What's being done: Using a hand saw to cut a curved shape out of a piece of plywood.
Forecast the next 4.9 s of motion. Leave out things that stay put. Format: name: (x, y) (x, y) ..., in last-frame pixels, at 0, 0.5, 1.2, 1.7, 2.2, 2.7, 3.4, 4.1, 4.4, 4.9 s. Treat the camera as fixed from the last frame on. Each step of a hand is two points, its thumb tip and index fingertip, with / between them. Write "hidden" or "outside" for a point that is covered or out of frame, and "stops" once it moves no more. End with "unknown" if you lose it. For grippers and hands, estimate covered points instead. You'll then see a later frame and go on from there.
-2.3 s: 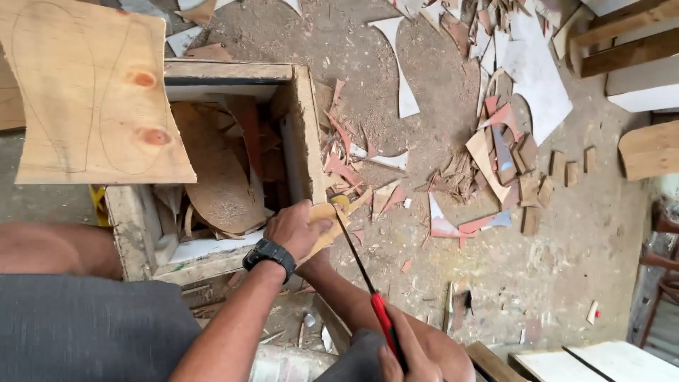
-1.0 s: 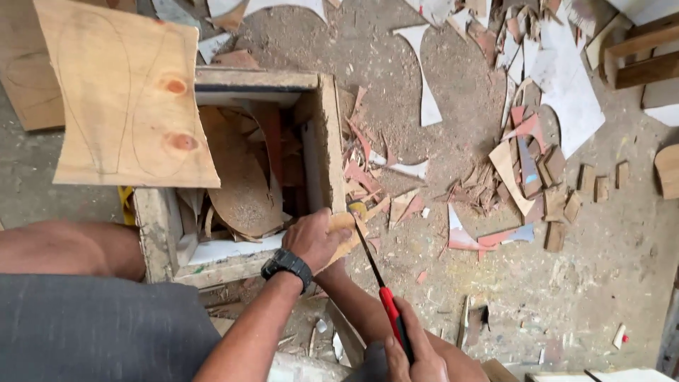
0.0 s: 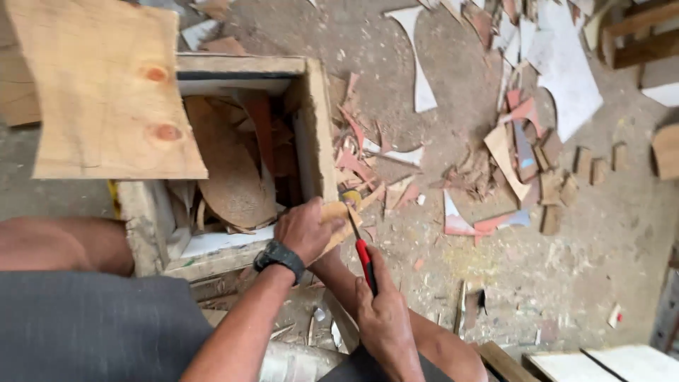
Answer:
red-handled hand saw: (360, 244) (374, 275) (378, 296) (370, 280) (372, 276) (378, 300) (376, 292) (375, 284) (369, 271) (384, 307)
small curved plywood piece: (334, 225) (336, 231) (337, 229) (338, 240) (337, 230) (335, 232) (336, 235) (341, 230) (338, 229) (340, 238)
right hand: (361, 286)/(368, 249) (382, 320)/(388, 280) (384, 346)/(392, 304) (371, 323)/(379, 276) (377, 318)/(380, 277) (388, 353)/(389, 309) (384, 341)/(387, 298) (382, 331)/(389, 290) (375, 321)/(383, 280) (393, 365)/(399, 321)

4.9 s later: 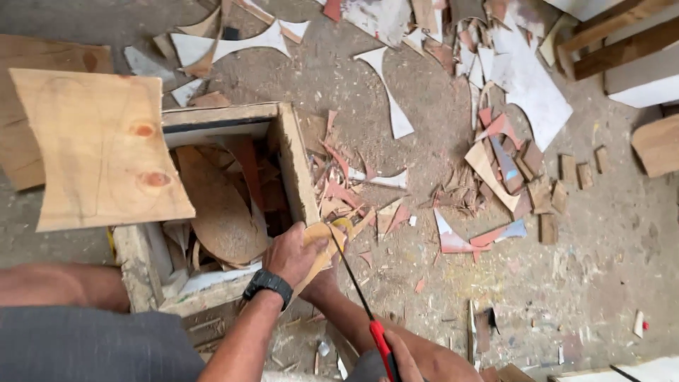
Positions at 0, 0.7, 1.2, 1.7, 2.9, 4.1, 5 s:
red-handled hand saw: (368, 312) (362, 291) (361, 297) (350, 278) (344, 279) (331, 246) (325, 270)
small curved plywood piece: (321, 248) (321, 241) (321, 240) (319, 242) (314, 235) stops
left hand: (325, 234)/(310, 238) (325, 231)/(305, 238) (326, 229)/(305, 238) (328, 227)/(309, 233) (325, 233)/(302, 220) (323, 233)/(304, 235) (321, 233)/(299, 235)
right hand: (380, 368)/(385, 324) (368, 330)/(370, 296) (370, 347)/(375, 305) (360, 319)/(369, 281) (347, 324)/(356, 284) (325, 275)/(338, 240) (325, 292)/(333, 258)

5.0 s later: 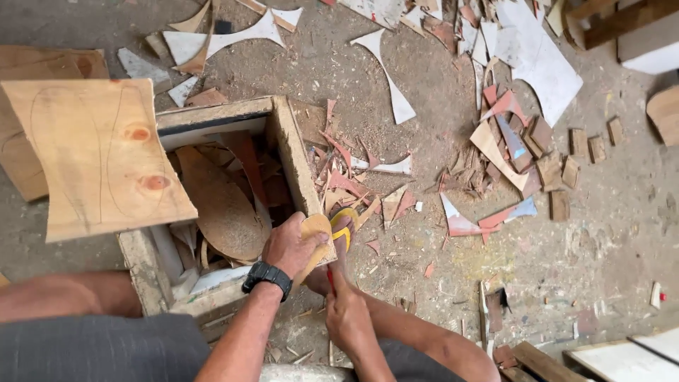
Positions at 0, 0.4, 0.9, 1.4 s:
red-handled hand saw: (330, 276) (348, 243) (335, 256) (332, 250)
small curved plywood piece: (317, 244) (314, 253) (312, 269) (311, 266)
right hand: (331, 298)/(338, 263) (351, 298)/(363, 260) (336, 300)/(351, 262) (335, 294)/(344, 258)

